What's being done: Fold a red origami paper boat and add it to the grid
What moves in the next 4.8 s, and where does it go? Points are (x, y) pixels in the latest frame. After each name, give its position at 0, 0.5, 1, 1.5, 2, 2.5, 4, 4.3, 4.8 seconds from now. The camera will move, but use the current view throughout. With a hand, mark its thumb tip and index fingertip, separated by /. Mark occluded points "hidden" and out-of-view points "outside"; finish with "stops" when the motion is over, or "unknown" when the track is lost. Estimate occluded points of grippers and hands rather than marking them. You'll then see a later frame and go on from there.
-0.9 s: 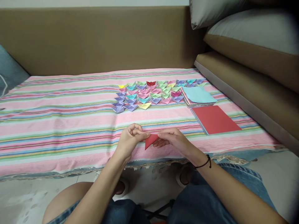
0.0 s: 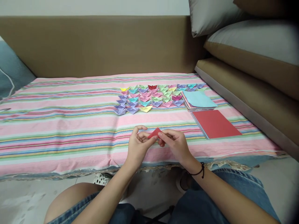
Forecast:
left hand: (158, 136)/(147, 130) (155, 134)/(148, 125) (159, 138)/(149, 128) (156, 138)/(155, 130) (156, 135)/(154, 136) (158, 138)/(155, 139) (155, 135)/(156, 131) stops
right hand: (159, 133)/(158, 140) (161, 130)/(162, 139) (157, 136)/(155, 140) (163, 133)/(155, 129) (160, 135)/(160, 140) (158, 137)/(158, 134) (159, 136)/(156, 130) (162, 134)/(157, 130) (159, 137)/(158, 133)

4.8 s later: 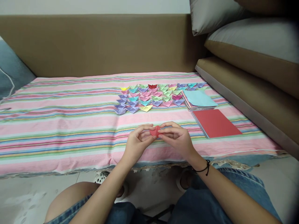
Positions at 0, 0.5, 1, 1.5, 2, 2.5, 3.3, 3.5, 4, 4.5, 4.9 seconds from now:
red origami paper boat: (156, 132) (161, 132) (160, 137) (158, 140) (156, 136) stops
left hand: (158, 137)/(155, 129) (161, 137)/(158, 134) (164, 139)/(157, 145) (163, 143)/(155, 145) (157, 136)/(158, 142) (155, 137)/(157, 138) (156, 137)/(159, 135) (155, 136)/(159, 135) (154, 137)/(157, 138) stops
right hand: (160, 136)/(158, 132) (163, 131)/(164, 126) (160, 135)/(163, 136) (158, 136)/(160, 141) (158, 136)/(158, 134) (158, 136)/(155, 136) (160, 136)/(157, 137) (161, 135)/(157, 136) (158, 137)/(155, 138) (162, 136)/(158, 135) (157, 136)/(154, 135)

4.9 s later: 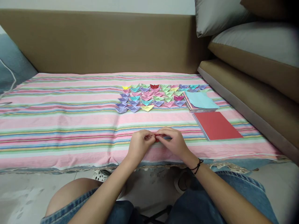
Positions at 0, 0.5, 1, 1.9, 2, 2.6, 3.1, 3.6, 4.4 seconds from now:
left hand: (154, 136)/(157, 138) (154, 140)/(157, 138) (154, 140)/(153, 138) (152, 148)/(158, 143) (151, 148)/(158, 143) (150, 146)/(158, 142) (152, 145)/(158, 144) (152, 144)/(157, 142) (160, 141)/(157, 129)
right hand: (158, 136)/(155, 135) (163, 139)/(161, 138) (167, 140)/(161, 140) (160, 141)/(158, 142) (159, 139)/(158, 142) (162, 137)/(159, 142) (162, 139)/(157, 142) (159, 139)/(158, 143) (160, 134)/(160, 136)

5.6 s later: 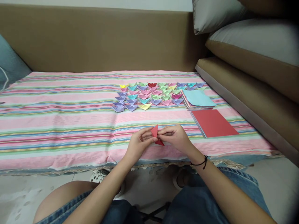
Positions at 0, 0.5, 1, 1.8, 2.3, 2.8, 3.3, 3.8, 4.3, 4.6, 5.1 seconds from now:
red origami paper boat: (157, 136) (155, 135) (151, 137) (148, 138) (145, 140) (149, 135) (150, 135) (152, 138) (152, 139) (152, 140) (156, 137)
left hand: (158, 139)/(156, 128) (157, 137)/(154, 131) (156, 136)/(155, 132) (155, 135)/(151, 136) (151, 131)/(149, 138) (155, 136)/(147, 130) (153, 134)/(152, 136) (150, 139)/(152, 140) (152, 142)/(153, 142) (153, 142)/(155, 140) (154, 140)/(155, 139)
right hand: (158, 136)/(157, 136) (157, 135)/(156, 135) (156, 136)/(155, 136) (154, 138)/(153, 135) (151, 139)/(152, 135) (154, 135)/(156, 131) (156, 135)/(155, 134) (156, 140)/(151, 137) (157, 138)/(153, 137) (158, 137)/(154, 136) (161, 137)/(159, 137)

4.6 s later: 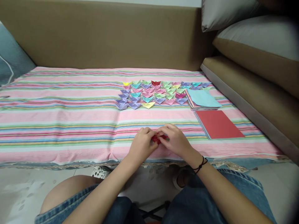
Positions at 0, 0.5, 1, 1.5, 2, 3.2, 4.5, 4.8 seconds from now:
red origami paper boat: (156, 139) (160, 136) (162, 137) (162, 141) (165, 105) (157, 102) stops
light blue paper sheet: (203, 98) (203, 98) (203, 98) (203, 98) (203, 98) (203, 98) (203, 94) (204, 82)
left hand: (155, 141)/(158, 138) (157, 139)/(158, 138) (158, 137)/(160, 139) (154, 124)/(154, 124) (148, 123)/(149, 125) stops
right hand: (161, 136)/(157, 134) (165, 136)/(162, 136) (165, 136)/(163, 138) (168, 133)/(167, 133) (171, 106)/(170, 106) (166, 102)/(164, 102) (197, 97)/(200, 101) (212, 79)/(214, 84)

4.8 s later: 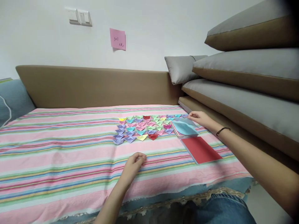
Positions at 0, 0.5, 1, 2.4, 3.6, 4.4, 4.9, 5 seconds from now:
light blue paper sheet: (182, 121) (164, 166) (159, 166) (155, 163) (153, 163) (151, 165) stops
left hand: (147, 156)/(147, 159) (155, 159)/(152, 153) (148, 158)/(143, 165) (142, 170)/(141, 177) (142, 178)/(143, 174) (156, 179)/(157, 178) (150, 173)/(149, 177) (149, 173)/(148, 177)
right hand: (186, 118)/(190, 120) (174, 140)/(171, 145) (166, 158)/(169, 161) (167, 166)/(170, 172) (169, 171)/(166, 171) (164, 179)/(159, 175) (163, 168)/(165, 171) (162, 167)/(166, 170)

